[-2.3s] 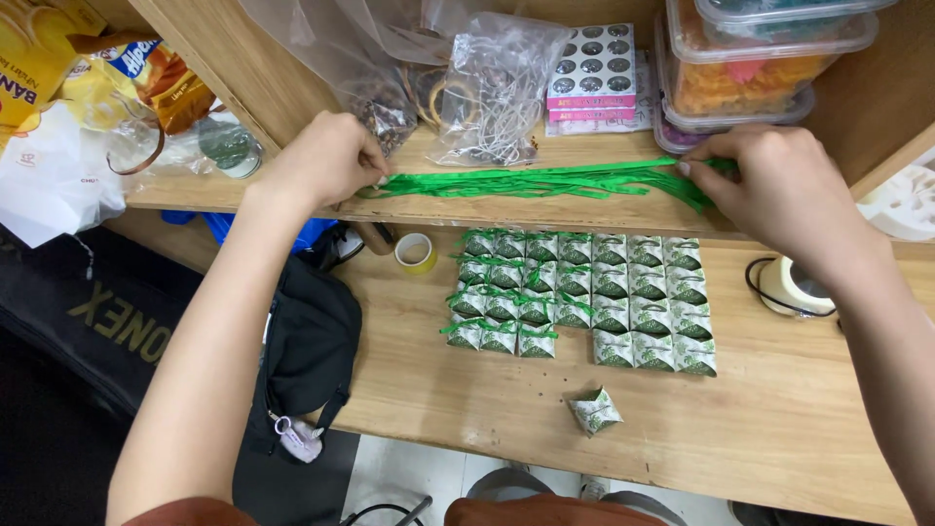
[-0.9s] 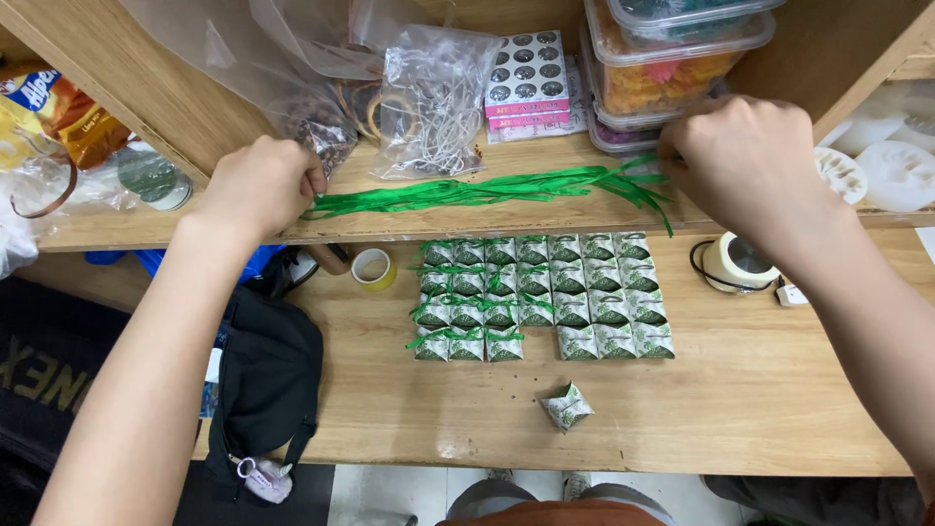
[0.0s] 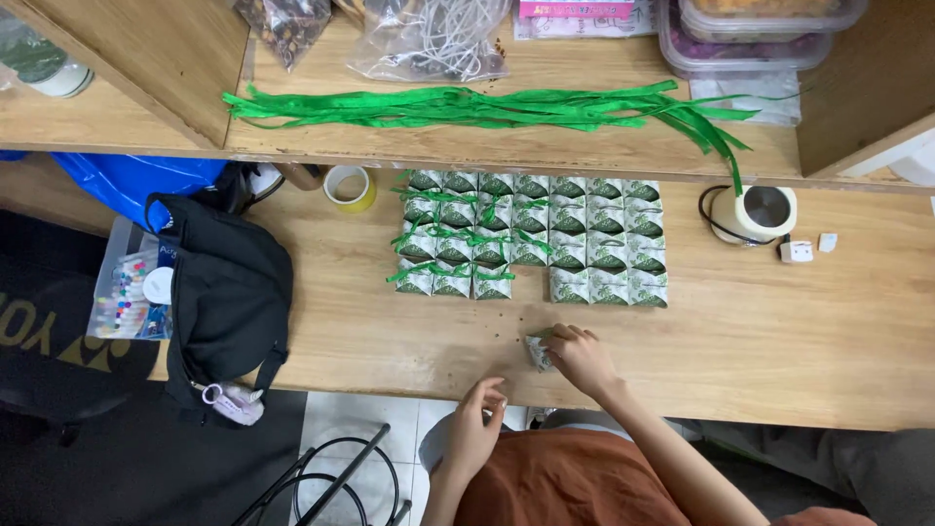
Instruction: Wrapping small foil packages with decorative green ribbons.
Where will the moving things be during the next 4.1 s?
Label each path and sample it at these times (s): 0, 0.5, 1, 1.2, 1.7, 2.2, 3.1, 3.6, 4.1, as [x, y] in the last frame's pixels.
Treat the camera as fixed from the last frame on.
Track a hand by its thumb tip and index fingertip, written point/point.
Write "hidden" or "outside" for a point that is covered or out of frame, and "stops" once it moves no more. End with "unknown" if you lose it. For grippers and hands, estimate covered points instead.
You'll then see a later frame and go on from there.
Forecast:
green and white leaf-print package: [539, 351] [529, 291] [526, 287] [537, 283] stops
green and white leaf-print package: [530, 250] [530, 250] [530, 250] [530, 250] [536, 248] [545, 330] [518, 304] [529, 307] [548, 318]
green ribbon strip: [530, 243] [530, 243] [530, 243] [530, 243] [539, 241] [557, 304] [523, 268] [550, 271] [587, 265]
left hand: [503, 401]/[498, 377] [495, 394]/[490, 376] [477, 407]/[472, 393] [479, 401]/[475, 385] [521, 362]/[488, 315] [556, 357]/[538, 298] [536, 316]/[517, 273] [555, 323]/[543, 277] [566, 332]/[548, 280]
right hand: [548, 353]/[547, 345] [544, 296]/[548, 295] [530, 286]/[532, 284] [538, 259]/[545, 241] [551, 251]/[551, 243] [590, 307]/[577, 295] [551, 271]/[554, 262] [562, 278]/[560, 278] [626, 261]/[636, 252]

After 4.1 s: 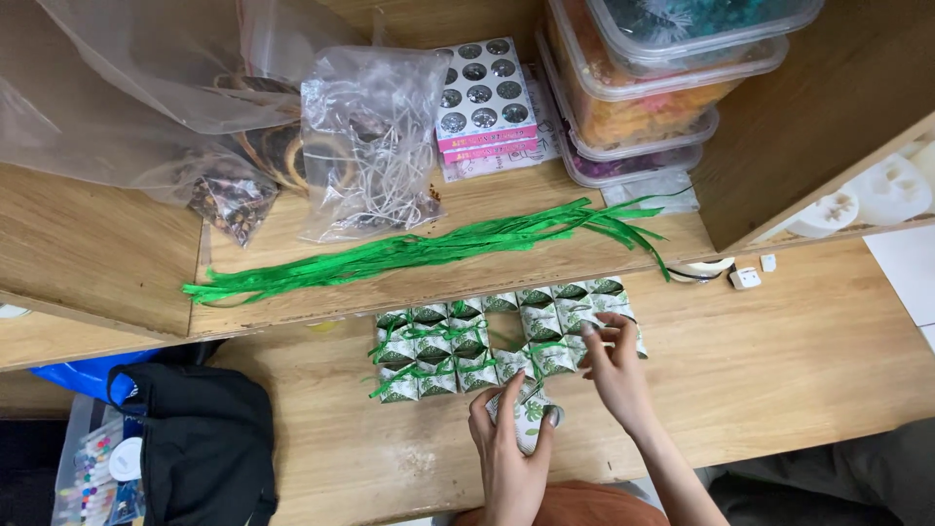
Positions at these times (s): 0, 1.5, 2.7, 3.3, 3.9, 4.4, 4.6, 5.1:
green and white leaf-print package: [527, 418] [486, 431] [500, 457] stops
green ribbon strip: [552, 348] [528, 379] [546, 427] [504, 357] [422, 256] [406, 250] [403, 257] hidden
left hand: [550, 423]/[519, 375] [507, 429]/[482, 399] [515, 448]/[506, 393] [465, 423]/[477, 387] [273, 294]/[275, 280] [228, 288]/[235, 277] [211, 276]/[233, 279] [269, 400]/[281, 340]
right hand: [587, 334]/[595, 321] [572, 367]/[567, 365] [581, 411]/[579, 408] [548, 347]/[528, 341] [554, 235]/[548, 215] [558, 228]/[551, 213] [557, 231]/[548, 212] [611, 339]/[606, 327]

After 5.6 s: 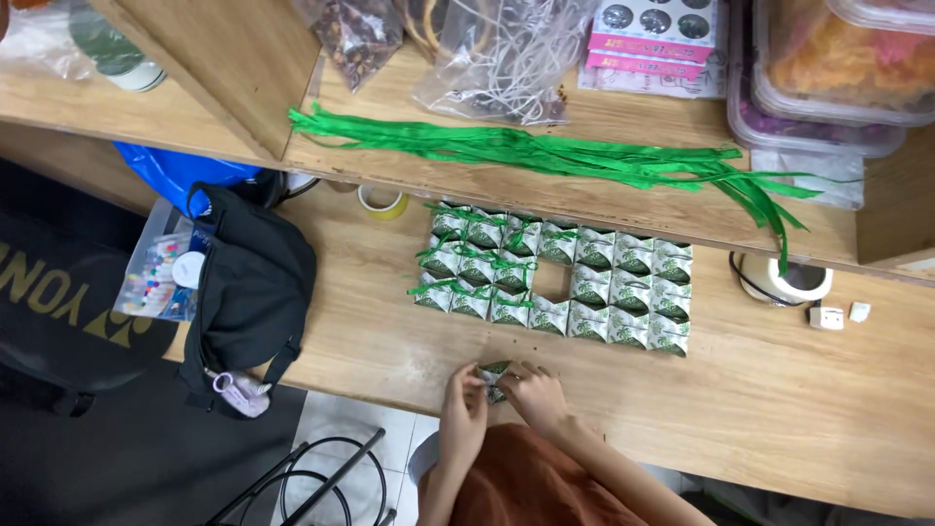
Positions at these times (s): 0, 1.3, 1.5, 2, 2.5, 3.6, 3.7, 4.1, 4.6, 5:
green and white leaf-print package: [494, 381] [546, 275] stops
green and white leaf-print package: [557, 245] [556, 243] [556, 237] [528, 366] [531, 375] [521, 372] [514, 368] [504, 361] [500, 361] [494, 361]
green ribbon strip: hidden hidden hidden [534, 337] [533, 337] [512, 329] [518, 336] stops
left hand: [483, 390]/[472, 364] [462, 410]/[453, 385] [465, 411]/[455, 385] [551, 382]/[535, 321] [544, 371]/[532, 334] [528, 369]/[512, 334] [533, 374]/[515, 337] [527, 381]/[522, 341] [523, 381]/[521, 335] [512, 373]/[499, 343]
right hand: [504, 391]/[502, 384] [568, 239]/[576, 228] [565, 235]/[566, 228] [554, 354]/[547, 334] [538, 351]/[541, 330] [545, 363]/[542, 351] [539, 363]/[538, 354] [539, 356]/[542, 351] [534, 354]/[535, 348] [566, 337]/[569, 340]

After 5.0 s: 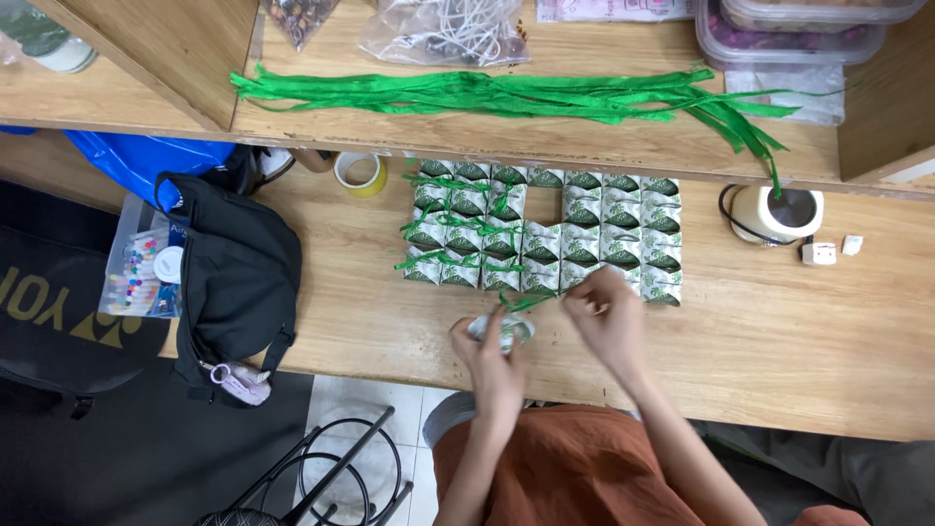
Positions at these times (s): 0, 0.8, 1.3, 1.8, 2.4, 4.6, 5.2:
green and white leaf-print package: [501, 330] [498, 342] [498, 342] [498, 342] [498, 342] [551, 197] [555, 207]
green ribbon strip: [529, 301] [608, 304] [557, 249] [519, 122] [509, 89] hidden hidden
left hand: [520, 341]/[504, 312] [503, 330]/[473, 282] [485, 288]/[513, 296] [311, 128]/[310, 112] [275, 96]/[287, 71] unknown
right hand: [570, 299]/[573, 302] [631, 294]/[621, 289] [634, 232]/[625, 225] [681, 151]/[684, 132] [719, 88]/[724, 73] [565, 188]/[566, 179] [554, 177]/[558, 163]

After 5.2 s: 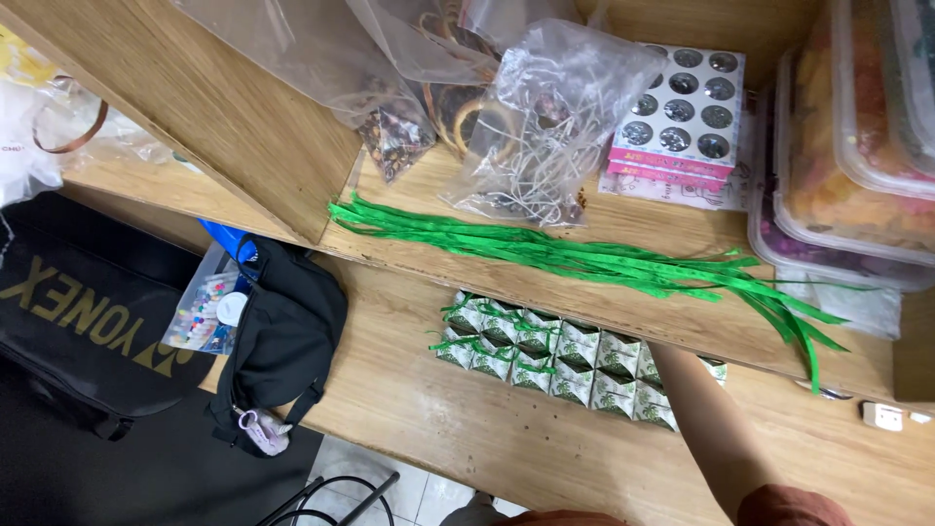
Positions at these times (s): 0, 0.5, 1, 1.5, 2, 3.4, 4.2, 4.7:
green and white leaf-print package: hidden hidden [595, 482] [555, 498] [542, 469] [550, 437] [535, 491] [535, 491]
green ribbon strip: hidden hidden [592, 432] [604, 422] [546, 433] [586, 412] [672, 508] [621, 472]
right hand: [580, 290]/[585, 277] [600, 319]/[603, 306] [614, 472]/[619, 454] [641, 378]/[637, 384] [578, 441]/[585, 431] [645, 411]/[647, 414] [683, 496]/[686, 499] [694, 481]/[684, 472]

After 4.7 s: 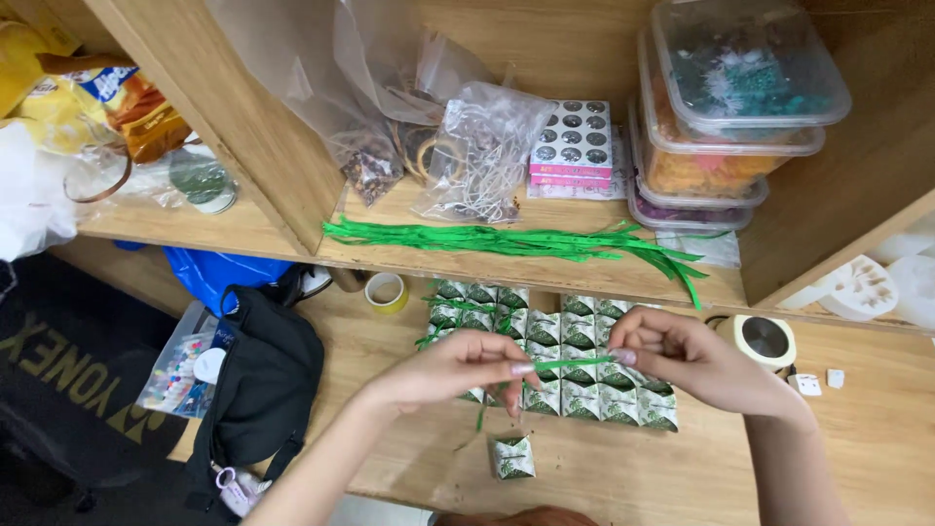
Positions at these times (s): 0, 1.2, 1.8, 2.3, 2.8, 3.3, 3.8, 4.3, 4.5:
green ribbon strip: [570, 362] [539, 244] [547, 247] hidden hidden hidden hidden hidden hidden
left hand: [521, 371]/[532, 388] [351, 218]/[357, 219] [347, 216]/[354, 218] [339, 234]/[361, 211] [427, 489]/[403, 462] [467, 517]/[458, 478] [476, 516]/[460, 479] outside/[451, 502] outside/[448, 510]
right hand: [620, 362]/[614, 360] [717, 275]/[710, 258] [722, 268]/[730, 261] [719, 296]/[719, 276] [569, 458]/[557, 430] [523, 474]/[527, 472] [580, 324]/[585, 312] [560, 311]/[563, 301] [557, 314]/[560, 306]

